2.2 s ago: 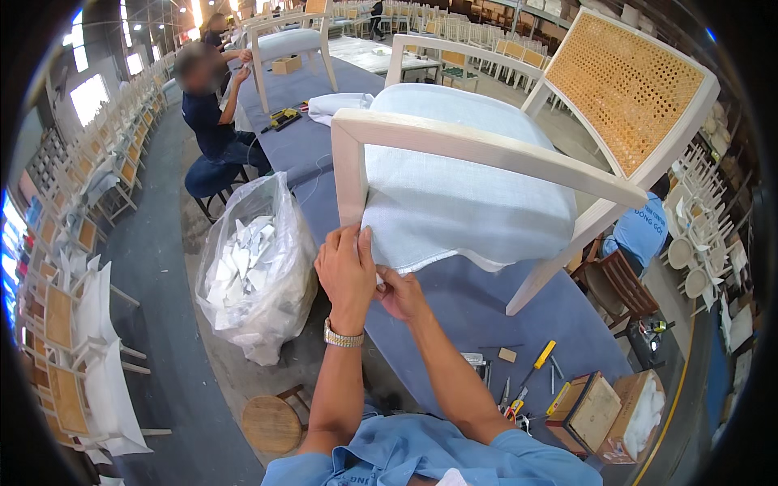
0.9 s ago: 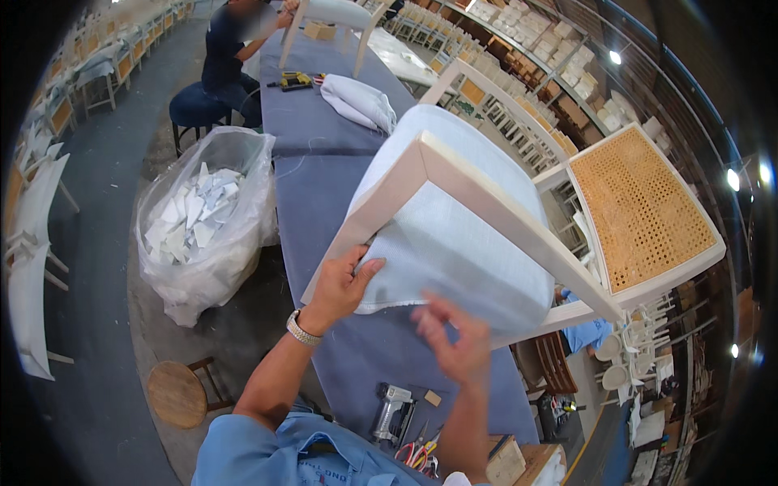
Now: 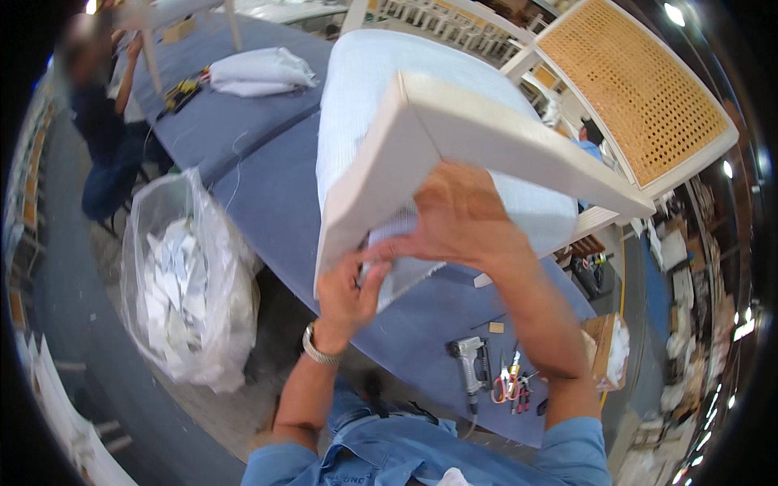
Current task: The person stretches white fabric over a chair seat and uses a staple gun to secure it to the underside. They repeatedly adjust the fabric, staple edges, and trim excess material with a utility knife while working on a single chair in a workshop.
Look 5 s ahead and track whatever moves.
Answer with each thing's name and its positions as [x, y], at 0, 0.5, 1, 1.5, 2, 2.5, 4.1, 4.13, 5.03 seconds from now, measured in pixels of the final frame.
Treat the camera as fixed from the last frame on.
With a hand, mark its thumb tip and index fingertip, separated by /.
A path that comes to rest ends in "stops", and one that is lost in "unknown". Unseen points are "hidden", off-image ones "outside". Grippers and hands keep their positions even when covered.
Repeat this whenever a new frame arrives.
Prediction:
white wooden armchair with cane back and fabric seat: [456, 164] [446, 170] [443, 159] [425, 153] [419, 148] [413, 144] [453, 174] [455, 174] [455, 181]
silver pneumatic staple gun: [470, 367] [470, 367] [470, 367] [470, 367] [470, 367] [470, 367] [477, 363] [479, 364] [453, 341]
left hand: [383, 262]/[375, 257] [391, 262]/[373, 262] [394, 267]/[371, 233] [388, 263]/[398, 259] [377, 259]/[392, 255] [386, 251]/[392, 246] [372, 240]/[372, 229] [373, 242]/[373, 231] [372, 211]/[373, 200]
right hand: [368, 263]/[378, 167] [361, 254]/[370, 151] [358, 247]/[363, 141] [380, 261]/[372, 142] [384, 246]/[377, 135] [381, 252]/[376, 134] [490, 374]/[474, 369] [489, 373]/[474, 370] [405, 331]/[412, 310]

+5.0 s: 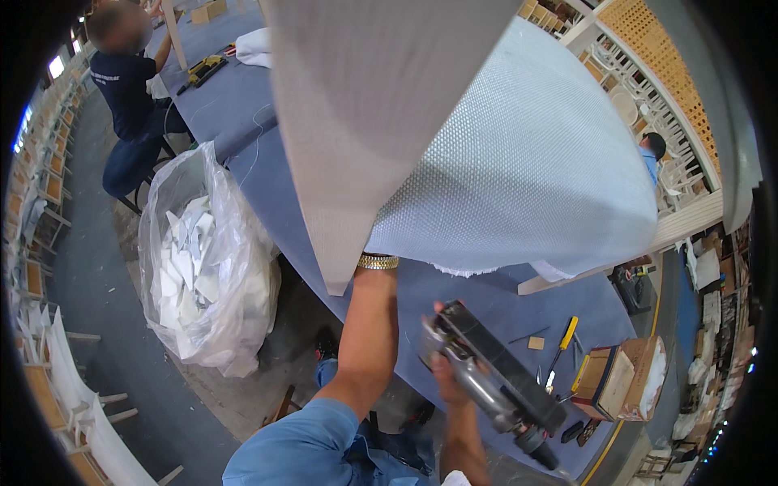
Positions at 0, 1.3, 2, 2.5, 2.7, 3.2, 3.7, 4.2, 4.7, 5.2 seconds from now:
white wooden armchair with cane back and fabric seat: [511, 170] [502, 144] [540, 143] [518, 102] [539, 127] [576, 46] outside outside outside [525, 12]
silver pneumatic staple gun: [492, 377] [461, 331] [526, 369] [498, 371] [495, 367] [616, 312] outside outside outside [515, 364]
left hand: [407, 198]/[409, 184] [407, 224]/[410, 205] [350, 253]/[271, 183] [416, 252]/[341, 156] [394, 228]/[319, 147] outside outside outside outside outside
right hand: [433, 352]/[445, 327] [384, 314]/[407, 293] [501, 361]/[511, 349] [490, 351]/[485, 345] [481, 352]/[480, 343] [502, 301]/[514, 265] [446, 13]/outside [432, 7]/outside [435, 19]/[452, 3] [485, 340]/[482, 339]

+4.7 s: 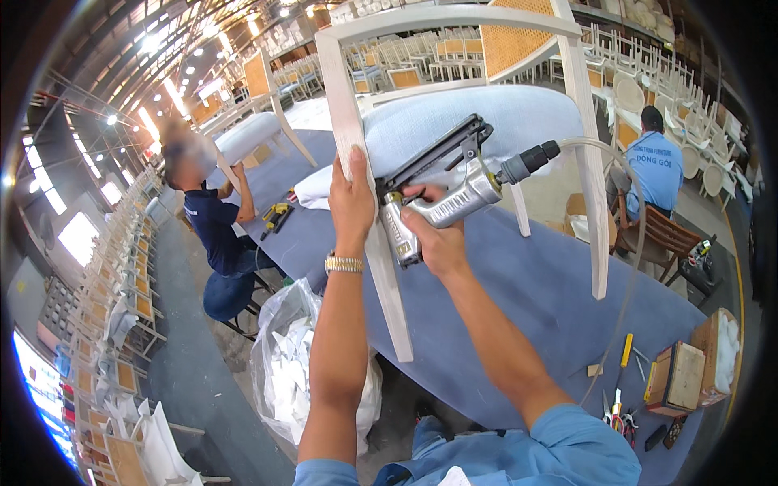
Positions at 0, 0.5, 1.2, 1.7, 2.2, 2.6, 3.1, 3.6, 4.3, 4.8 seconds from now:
white wooden armchair with cane back and fabric seat: [468, 122] [468, 142] [467, 127] [456, 113] [450, 116] [462, 124] [455, 138] [472, 206] [479, 219] [484, 217]
silver pneumatic staple gun: [441, 191] [563, 388] [531, 375] [416, 208] [393, 199] [418, 211] [572, 384] [573, 397] stops
left hand: [357, 152]/[348, 150] [377, 143]/[353, 148] [394, 155]/[345, 148] [383, 163]/[346, 150] [383, 162]/[350, 147] [383, 160]/[350, 146] [402, 174]/[367, 187] [431, 292]/[393, 275] [271, 292]/[296, 265] [343, 254]/[366, 229]
right hand: [409, 215]/[415, 195] [544, 378]/[545, 378] [537, 380]/[546, 363] [444, 201]/[451, 193] [415, 184]/[423, 178] [444, 200]/[459, 200] [573, 382]/[584, 374] [663, 180]/[672, 163] [623, 240]/[651, 222] [641, 248]/[657, 229]

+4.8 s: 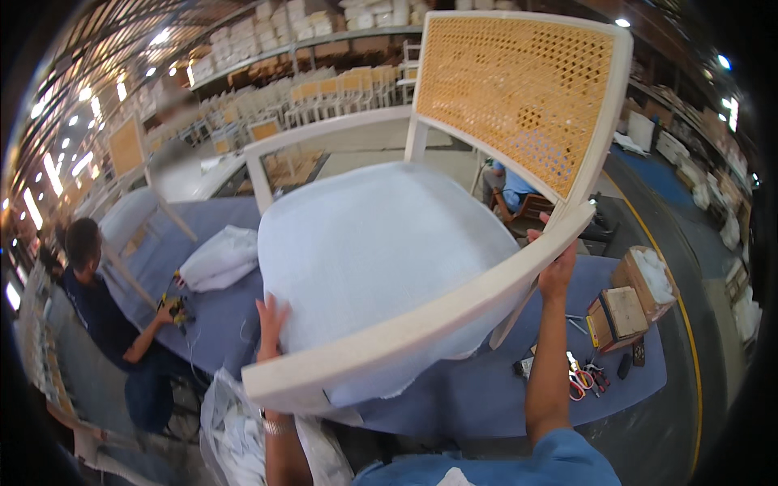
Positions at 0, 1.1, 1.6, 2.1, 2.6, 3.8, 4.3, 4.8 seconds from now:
white wooden armchair with cane back and fabric seat: [395, 261] [385, 293] [351, 343] [242, 409] [388, 200] [325, 247] [385, 245] [427, 256]
left hand: [268, 344]/[278, 307] [156, 374]/[161, 340] [168, 364]/[200, 349] [80, 244]/[135, 251] [217, 99]/[215, 105] [192, 101]/[199, 124] [280, 145]/[276, 166] [355, 166]/[344, 181]
right hand: [547, 237]/[557, 215] [501, 328]/[532, 286] [522, 295]/[554, 262] [604, 231]/[614, 198] [523, 149]/[528, 141] [599, 145]/[588, 140] [560, 168]/[555, 164] [572, 209]/[568, 214]

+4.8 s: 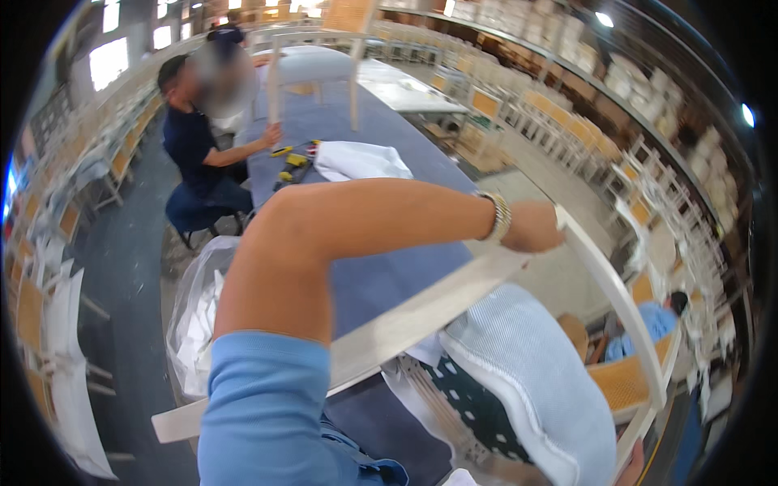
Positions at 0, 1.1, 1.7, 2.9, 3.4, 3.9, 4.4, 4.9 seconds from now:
white wooden armchair with cane back and fabric seat: [529, 377] [594, 466] [554, 484] [545, 454] [536, 444] [559, 458] [545, 414] [527, 420]
left hand: [559, 237]/[535, 235] [615, 368]/[637, 340] [567, 479]/[613, 431] [554, 463]/[614, 440] [554, 446]/[616, 440] [521, 476]/outside [592, 459]/[600, 427] [550, 456]/[614, 434]
right hand: [638, 440]/[631, 437] outside/[651, 447] outside outside outside outside stops

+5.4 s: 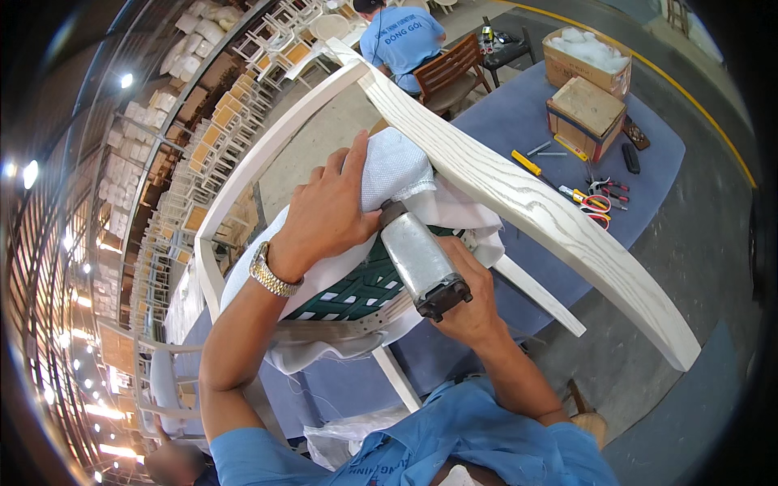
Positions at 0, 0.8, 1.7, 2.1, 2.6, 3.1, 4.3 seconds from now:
white wooden armchair with cane back and fabric seat: [340, 249] [322, 251] [348, 249] [342, 239] [336, 235] [343, 245] [332, 242]
silver pneumatic staple gun: [422, 259] [449, 249] [414, 271] [398, 276] [453, 238] [423, 278] [433, 255]
left hand: [372, 214]/[360, 133] [330, 162]/[339, 148] [363, 229]/[344, 148] [354, 246]/[352, 160] [330, 171]/[340, 157] [359, 239]/[333, 161] [320, 198]/[323, 167]
right hand: [419, 290]/[423, 243] [430, 282]/[434, 251] [404, 298]/[411, 258] [398, 310]/[399, 255] [432, 264]/[436, 249] [405, 302]/[408, 268] [415, 290]/[419, 255]

